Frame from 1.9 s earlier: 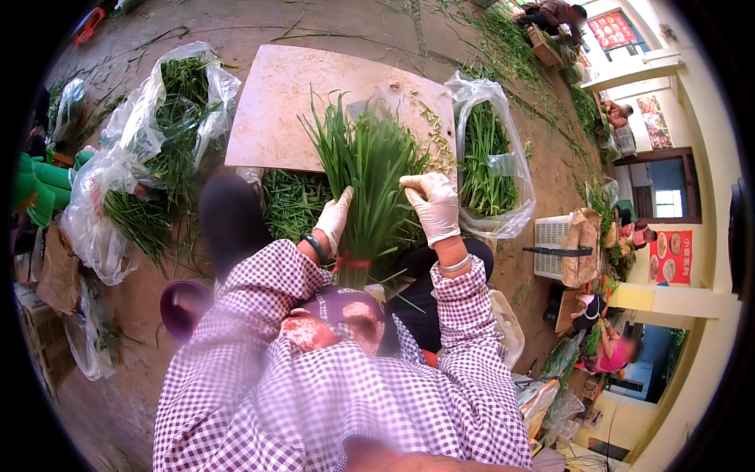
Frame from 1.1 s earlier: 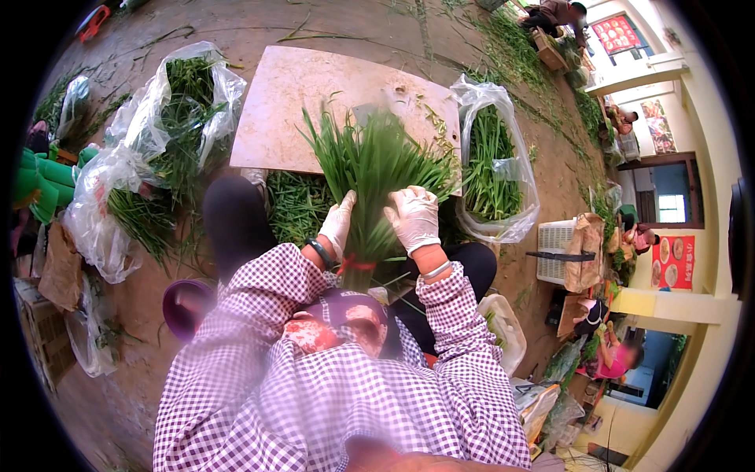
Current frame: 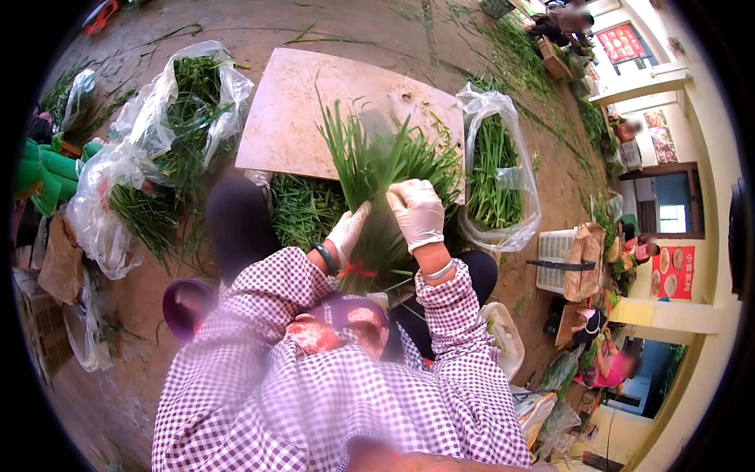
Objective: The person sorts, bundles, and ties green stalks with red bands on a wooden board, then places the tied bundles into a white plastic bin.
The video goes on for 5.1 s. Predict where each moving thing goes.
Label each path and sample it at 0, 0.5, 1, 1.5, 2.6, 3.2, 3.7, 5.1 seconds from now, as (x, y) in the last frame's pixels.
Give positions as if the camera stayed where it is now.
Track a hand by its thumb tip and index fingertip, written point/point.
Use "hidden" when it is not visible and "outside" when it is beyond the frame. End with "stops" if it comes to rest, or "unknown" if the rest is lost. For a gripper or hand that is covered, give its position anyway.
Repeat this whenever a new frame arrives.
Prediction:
bundle of green stalks tied with a red band: (375, 201) (393, 212) (403, 222) (402, 216) (395, 213) (385, 206) (378, 201) (391, 193)
left hand: (369, 202)/(378, 209) (390, 223)/(395, 226) (394, 225)/(402, 229) (392, 226)/(397, 227) (385, 217)/(393, 224) (360, 200)/(378, 207) (355, 199)/(370, 206) (363, 206)/(337, 192)
right hand: (390, 194)/(393, 189) (365, 141)/(366, 134) (347, 158)/(344, 155) (413, 121)/(413, 120) (398, 110)/(395, 102) (398, 224)/(396, 213) (391, 217)/(407, 207) (396, 227)/(393, 214)

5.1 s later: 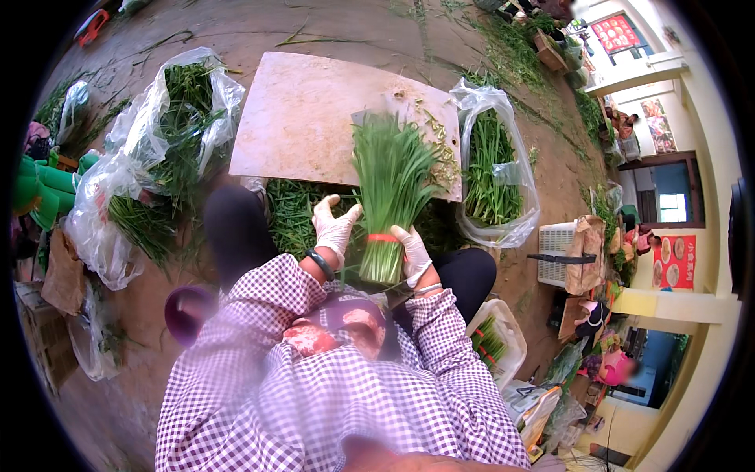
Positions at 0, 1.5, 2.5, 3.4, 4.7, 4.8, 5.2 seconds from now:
bundle of green stalks tied with a red band: (387, 195) (373, 200) (375, 205) (380, 207) (374, 195) (378, 189) (391, 204)
left hand: (358, 208)/(333, 195) (370, 203)/(374, 200) (366, 204)/(372, 204) (368, 211)/(366, 209) (371, 194)/(372, 205) (384, 195)/(371, 196) (376, 244)/(375, 241)
right hand: (393, 229)/(389, 216) (412, 204)/(411, 195) (394, 191)/(393, 188) (401, 203)/(404, 195) (371, 268)/(401, 229) (375, 258)/(391, 232) (405, 254)/(396, 245)

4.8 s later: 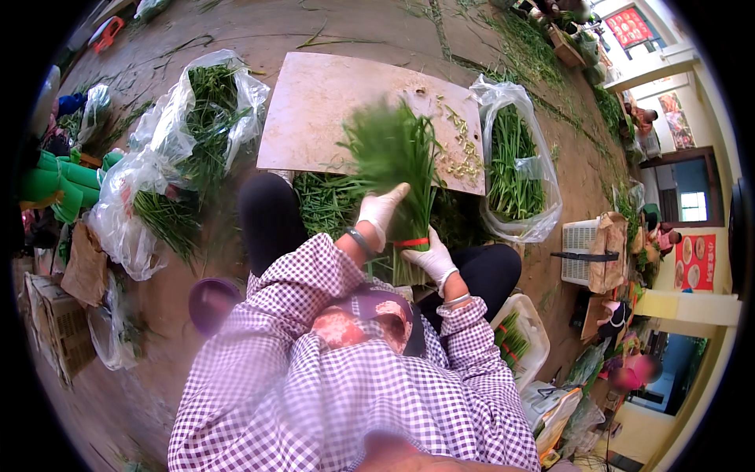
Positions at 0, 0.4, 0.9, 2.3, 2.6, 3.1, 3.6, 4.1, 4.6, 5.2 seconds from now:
bundle of green stalks tied with a red band: (401, 179) (414, 193) (422, 203) (413, 232) (410, 234) (417, 236) (417, 237) (415, 242) (419, 253) (417, 253)
left hand: (407, 184)/(394, 187) (400, 233)/(399, 230) (402, 210)/(388, 195) (386, 191)/(395, 180) (379, 188)/(384, 181) (372, 185)/(373, 176) (382, 202)/(385, 196) (345, 180)/(336, 177) (361, 208)/(363, 201) (370, 220)/(374, 212)
right hand: (399, 247)/(414, 222) (428, 242)/(420, 234) (439, 254)/(428, 242) (436, 287)/(448, 246) (434, 287)/(445, 247) (446, 290)/(460, 249) (444, 292)/(457, 251) (456, 303)/(468, 256) (464, 311)/(474, 262) (463, 312)/(472, 266)

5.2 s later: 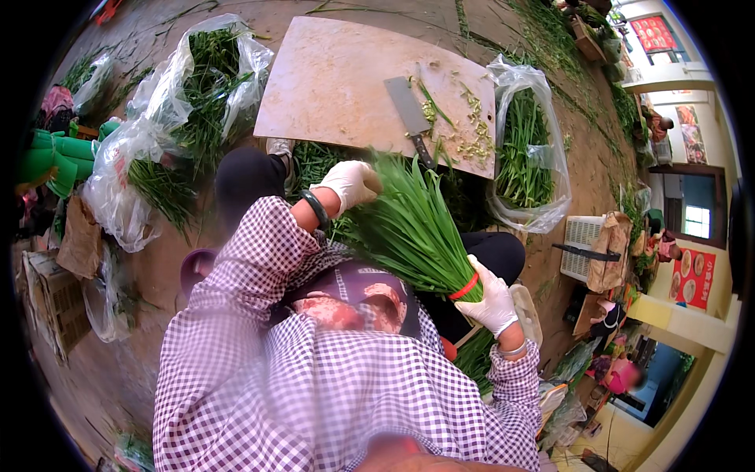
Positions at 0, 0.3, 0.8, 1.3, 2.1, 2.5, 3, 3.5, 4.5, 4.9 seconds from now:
bundle of green stalks tied with a red band: (418, 236) (417, 236) (415, 237) (419, 241) (439, 232) (455, 233) (484, 228) (526, 236) (500, 236) (504, 254)
left hand: (370, 197)/(376, 189) (372, 195)/(374, 190) (365, 171)/(361, 170) (390, 196)/(389, 188) (360, 155)/(365, 165) (399, 174)/(411, 172) (381, 162)/(382, 156) (377, 164)/(375, 147) (490, 253)/(494, 219) (493, 272)/(505, 225)
right hand: (460, 303)/(474, 255) (459, 304)/(473, 256) (459, 304)/(474, 257) (459, 306)/(474, 258) (478, 308)/(496, 265) (484, 310)/(505, 268) (529, 293)/(550, 261) (556, 299)/(582, 273) (513, 275)/(515, 253) (514, 266)/(517, 238)

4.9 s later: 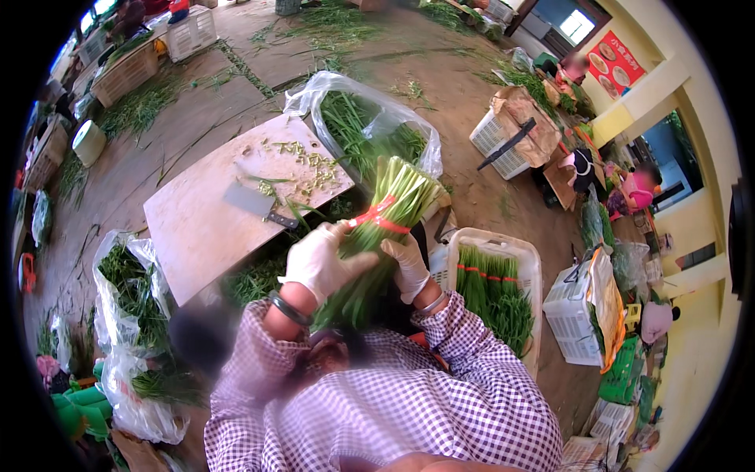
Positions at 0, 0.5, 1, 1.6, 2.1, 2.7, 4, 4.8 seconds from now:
bundle of green stalks tied with a red band: (369, 241) (343, 255) (336, 257) (330, 258) (324, 260) (323, 261) (314, 246) (292, 266)
left hand: (371, 262)/(350, 221) (330, 208)/(318, 202) (318, 201)/(304, 206) (268, 188)/(263, 192) (298, 204)/(299, 194) (293, 205)/(291, 204) (329, 265)/(318, 217) (306, 279)/(304, 237)
right hand: (383, 241)/(376, 217) (342, 265)/(341, 233) (334, 265)/(338, 232) (328, 269)/(334, 229) (324, 271)/(326, 234) (321, 272)/(323, 234) (354, 197)/(351, 185) (346, 211)/(340, 203)

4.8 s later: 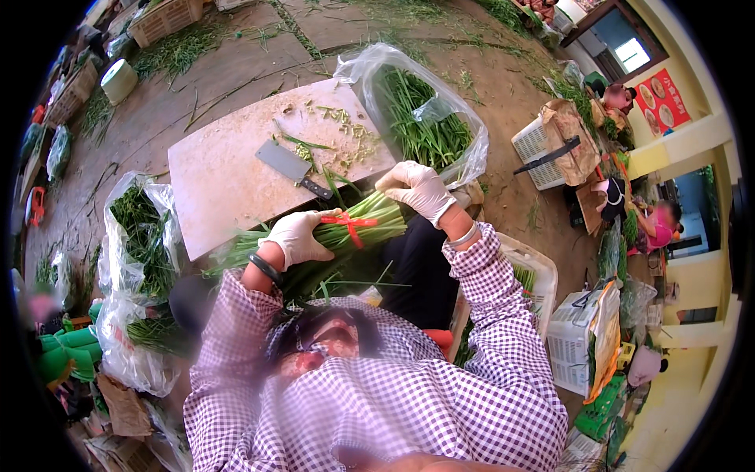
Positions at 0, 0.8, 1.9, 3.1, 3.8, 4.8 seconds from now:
bundle of green stalks tied with a red band: (321, 240) (309, 238) (288, 240) (280, 230) (280, 233) (321, 250)
left hand: (333, 256)/(339, 212) (324, 254)/(330, 212) (309, 246)/(320, 208) (298, 232)/(327, 205) (294, 239)/(321, 211) (321, 260)/(326, 231)
right hand: (389, 194)/(384, 184) (375, 195)/(375, 195) (377, 198)/(374, 194) (370, 200)/(368, 195) (372, 194)/(371, 187) (394, 184)/(389, 173)

